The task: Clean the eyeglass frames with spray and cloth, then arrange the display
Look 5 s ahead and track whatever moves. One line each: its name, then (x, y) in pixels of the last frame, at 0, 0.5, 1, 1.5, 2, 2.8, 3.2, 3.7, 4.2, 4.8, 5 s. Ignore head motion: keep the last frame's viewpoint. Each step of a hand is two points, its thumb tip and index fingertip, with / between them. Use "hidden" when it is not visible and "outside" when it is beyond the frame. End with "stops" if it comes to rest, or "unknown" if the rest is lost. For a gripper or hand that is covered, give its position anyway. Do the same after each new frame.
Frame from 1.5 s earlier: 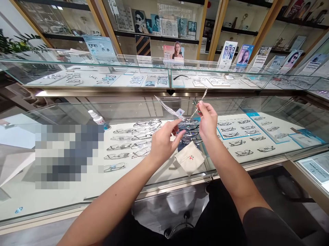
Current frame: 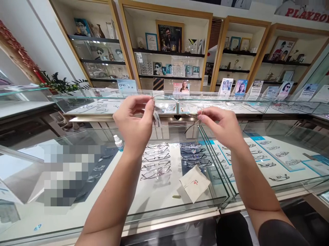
left hand: (154, 101)/(154, 100) (158, 106)/(158, 103) (167, 110)/(161, 101) (172, 111)/(162, 103) (168, 109)/(158, 101) (172, 111)/(159, 103) (172, 111)/(160, 104) (173, 112)/(163, 105) stops
right hand: (200, 116)/(197, 117) (203, 105)/(200, 104) (201, 106)/(198, 107) (201, 107)/(198, 107) (193, 110)/(194, 101) (192, 112)/(195, 105) (191, 113)/(194, 107) (193, 112)/(197, 103) (192, 113)/(195, 107) stops

